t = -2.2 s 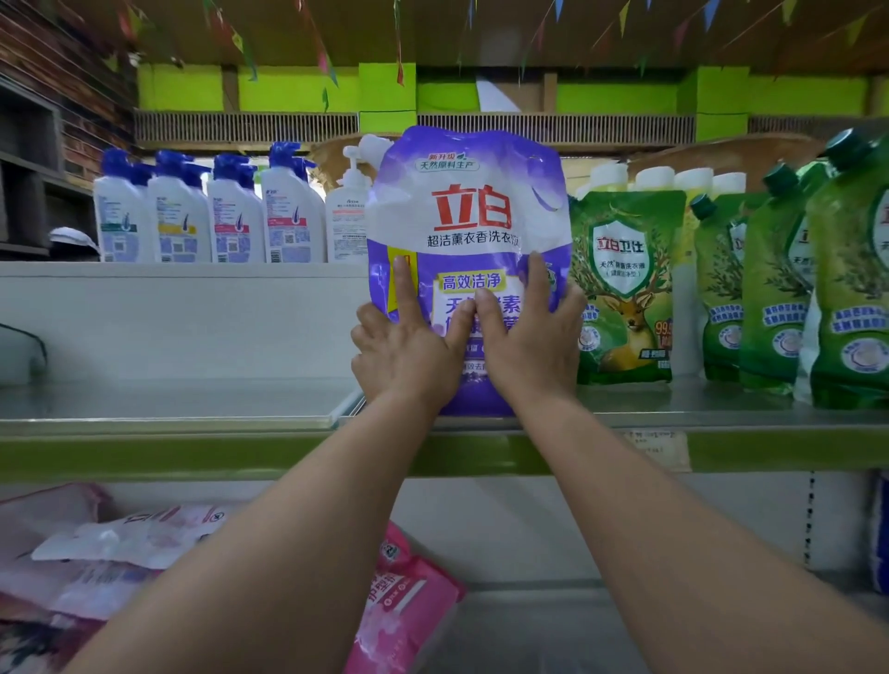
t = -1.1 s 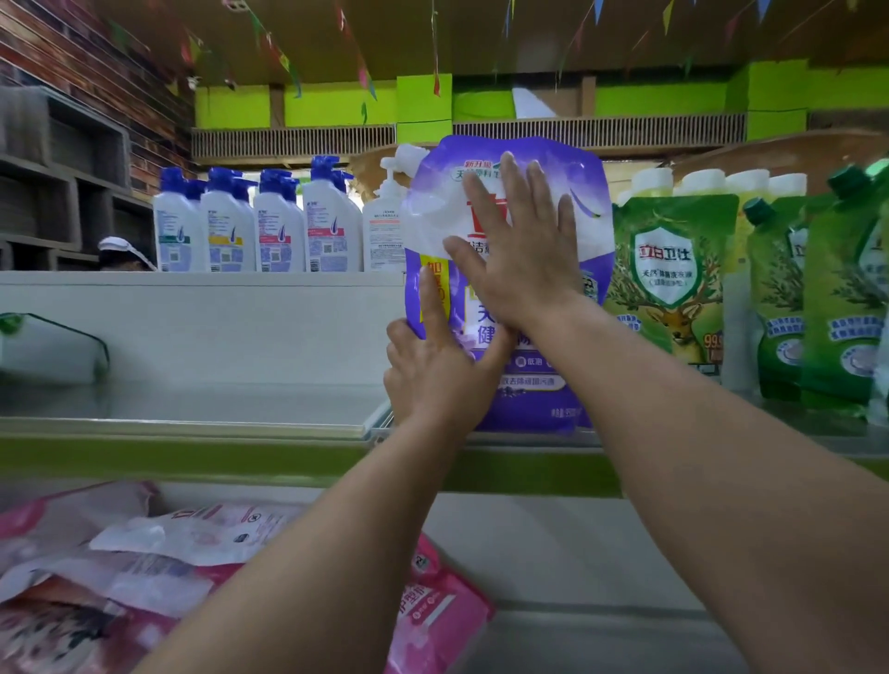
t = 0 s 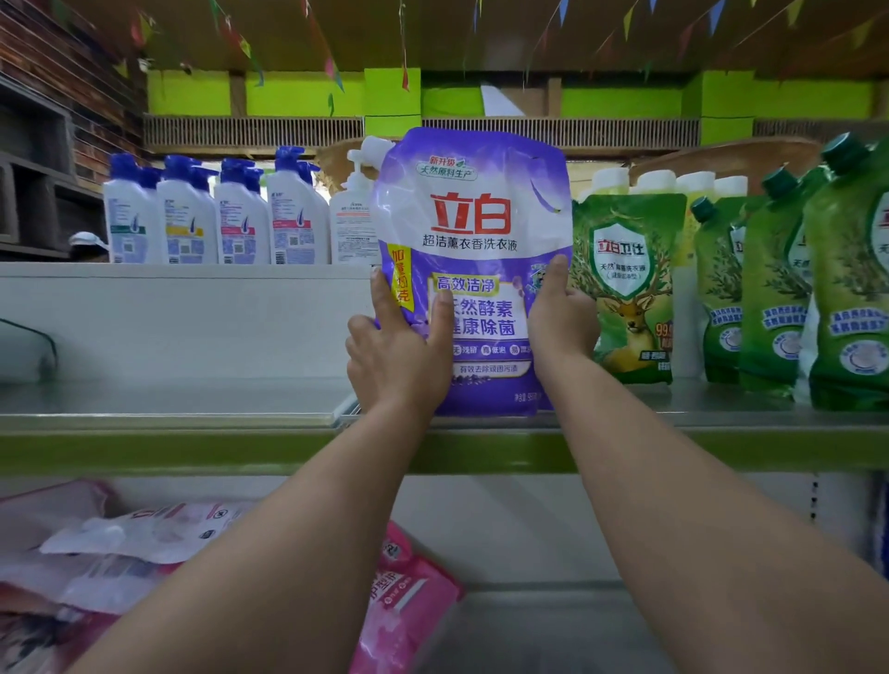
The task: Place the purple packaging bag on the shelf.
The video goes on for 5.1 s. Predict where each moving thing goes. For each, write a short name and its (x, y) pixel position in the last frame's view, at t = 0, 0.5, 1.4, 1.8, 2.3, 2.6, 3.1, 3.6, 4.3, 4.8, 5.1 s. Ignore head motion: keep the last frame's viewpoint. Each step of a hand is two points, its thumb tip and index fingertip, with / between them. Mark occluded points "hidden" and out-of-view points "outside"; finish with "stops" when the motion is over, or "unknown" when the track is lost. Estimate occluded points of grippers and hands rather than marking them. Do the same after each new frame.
purple detergent pouch: (472, 267) (475, 269) (471, 290) stops
green detergent pouch with deer print: (22, 353) (22, 353) (22, 353) (22, 353) (22, 353) (22, 353) (22, 353) outside outside outside (85, 375)
left hand: (439, 286)/(371, 263) (437, 284)/(373, 266) (424, 285)/(363, 266) (371, 297)/(319, 273) (169, 322)/(136, 316) outside outside outside outside outside (25, 363)/(64, 349)
right hand: (562, 249)/(534, 300) (567, 265)/(543, 306) (509, 260)/(519, 284) (404, 276)/(415, 297) (222, 304)/(231, 324) (0, 311)/(11, 332) outside outside outside (36, 321)/(25, 308) (136, 346)/(131, 334)

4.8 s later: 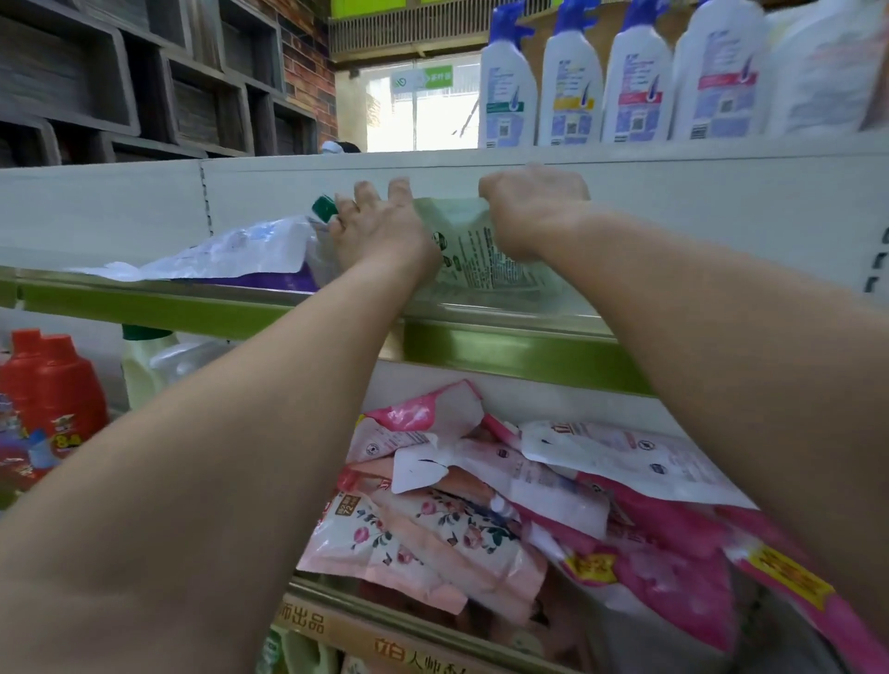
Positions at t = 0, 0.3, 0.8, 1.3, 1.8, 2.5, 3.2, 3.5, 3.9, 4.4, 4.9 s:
green detergent pouch with deer print: (458, 250) (541, 276) (586, 269) (619, 264) (645, 241) (663, 113) (599, 156) (595, 156) (669, 144) (671, 159) (685, 154)
left hand: (420, 246)/(397, 175) (494, 259)/(509, 246) (578, 228)/(586, 208) (644, 232)/(616, 198) (659, 217)/(623, 129) (722, 140)/(599, 156) (764, 130)/(600, 175) (649, 173)/(643, 181) (657, 180)/(683, 182) (610, 164)/(578, 214) (703, 134)/(585, 203)
right hand: (515, 209)/(489, 195) (632, 243)/(600, 228) (604, 229)/(619, 213) (676, 228)/(666, 214) (719, 204)/(712, 208) (737, 133)/(718, 162) (611, 273)/(597, 193) (682, 187)/(670, 181) (810, 110)/(746, 178) (806, 138)/(791, 181) (813, 111)/(770, 215)

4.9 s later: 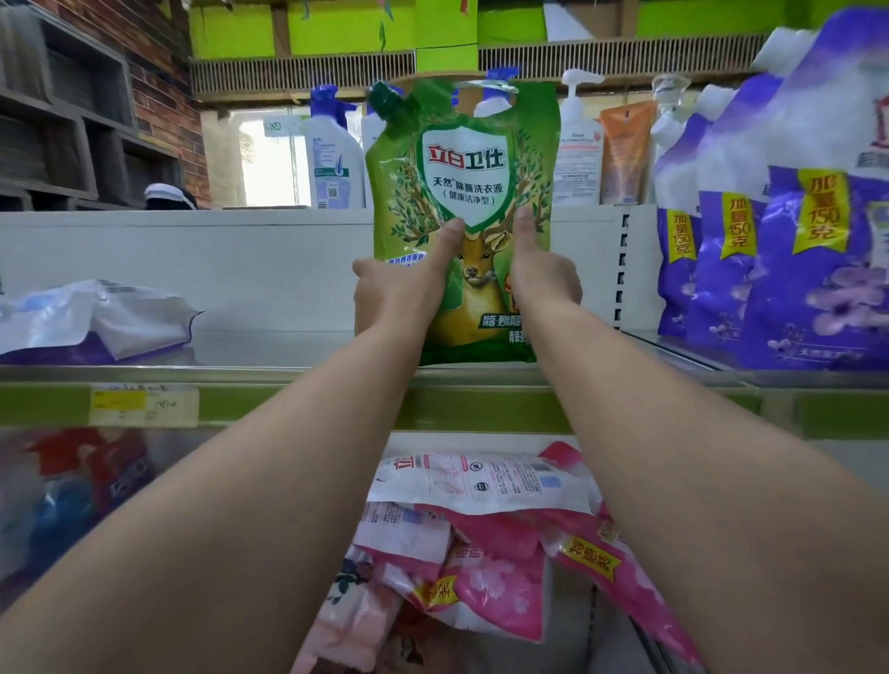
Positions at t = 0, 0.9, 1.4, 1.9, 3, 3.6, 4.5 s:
green detergent pouch with deer print: (465, 222) (566, 160) outside outside outside outside outside
left hand: (453, 214)/(388, 263) (537, 157)/(439, 200) outside/(842, 195) outside outside outside/(854, 237) outside
right hand: (525, 199)/(520, 272) (656, 127)/(652, 198) outside outside outside outside outside

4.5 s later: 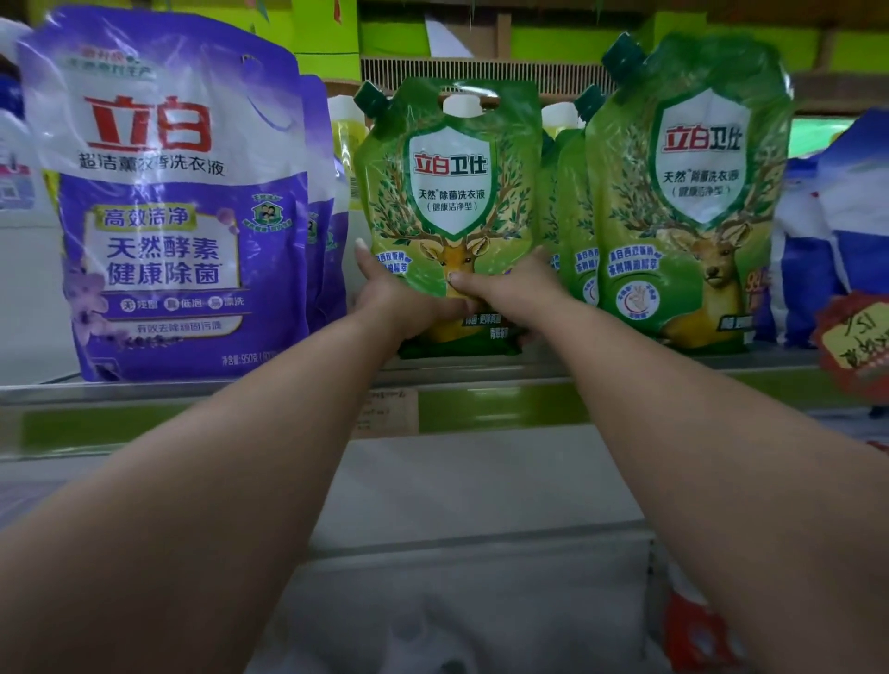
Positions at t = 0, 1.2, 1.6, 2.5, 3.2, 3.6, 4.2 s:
green detergent pouch with deer print: (451, 215) (461, 218) (473, 217) (411, 220) hidden hidden hidden
left hand: (477, 299)/(351, 240) (467, 290)/(352, 253) (453, 283)/(361, 246) outside outside outside outside
right hand: (451, 273)/(542, 242) (463, 276)/(528, 253) (470, 274)/(497, 250) outside/(15, 315) outside outside outside

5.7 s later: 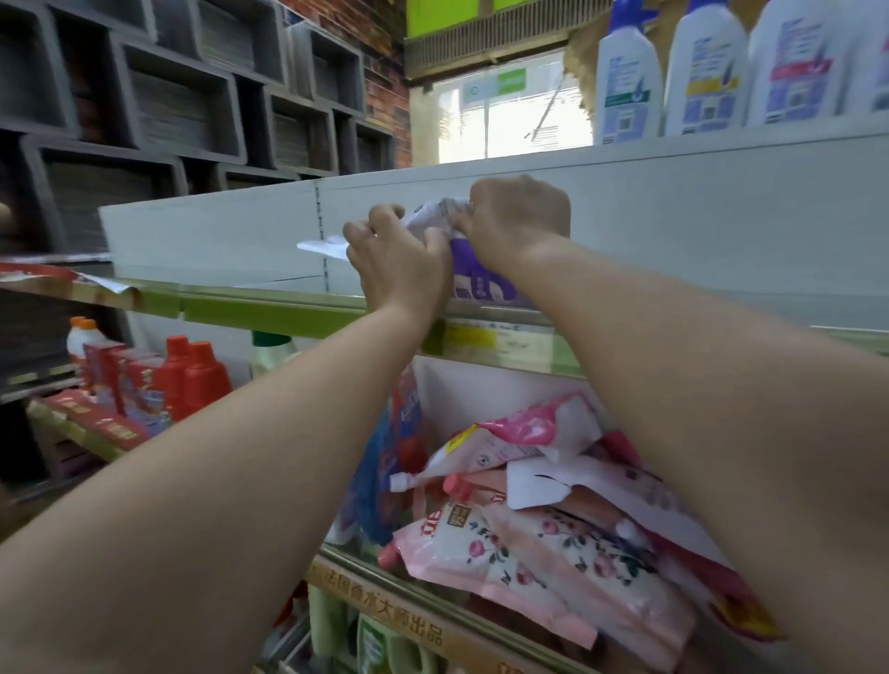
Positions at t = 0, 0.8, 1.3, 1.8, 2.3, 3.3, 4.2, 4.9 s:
purple detergent pouch: (451, 250) (722, 122) outside outside outside outside outside outside
left hand: (422, 223)/(396, 207) (745, 149)/(639, 86) outside/(857, 207) outside/(833, 207) outside/(873, 196) outside outside outside
right hand: (454, 199)/(479, 205) outside/(858, 140) outside outside outside outside outside outside

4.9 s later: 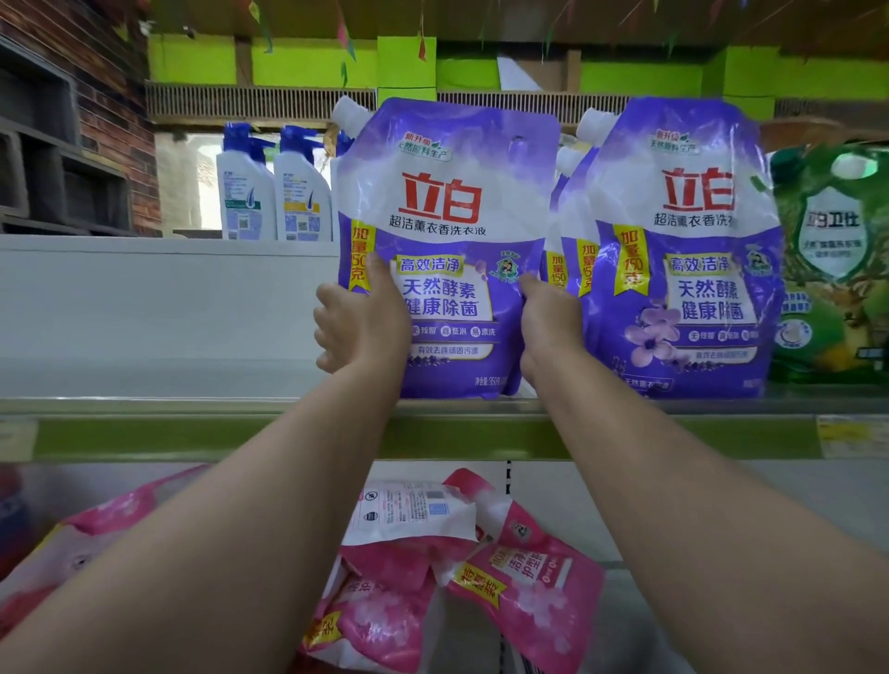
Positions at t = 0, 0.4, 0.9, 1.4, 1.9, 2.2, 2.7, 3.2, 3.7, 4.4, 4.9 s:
left hand: (366, 250)/(352, 286) (368, 250)/(361, 289) (370, 248)/(365, 290) (384, 242)/(366, 290) (385, 255)/(355, 286) (406, 267)/(357, 279) (409, 272)/(345, 277) (424, 274)/(336, 261) (468, 309)/(409, 307) (607, 388)/(512, 367) (715, 407)/(595, 380)
right hand: (516, 272)/(510, 288) (544, 254)/(521, 279) (516, 241)/(522, 273) (482, 253)/(525, 275) (475, 271)/(520, 288) (469, 275)/(536, 268) (472, 281)/(545, 265) (464, 289)/(536, 263) (481, 314)/(538, 302) (623, 391)/(689, 359) (728, 412)/(788, 390)

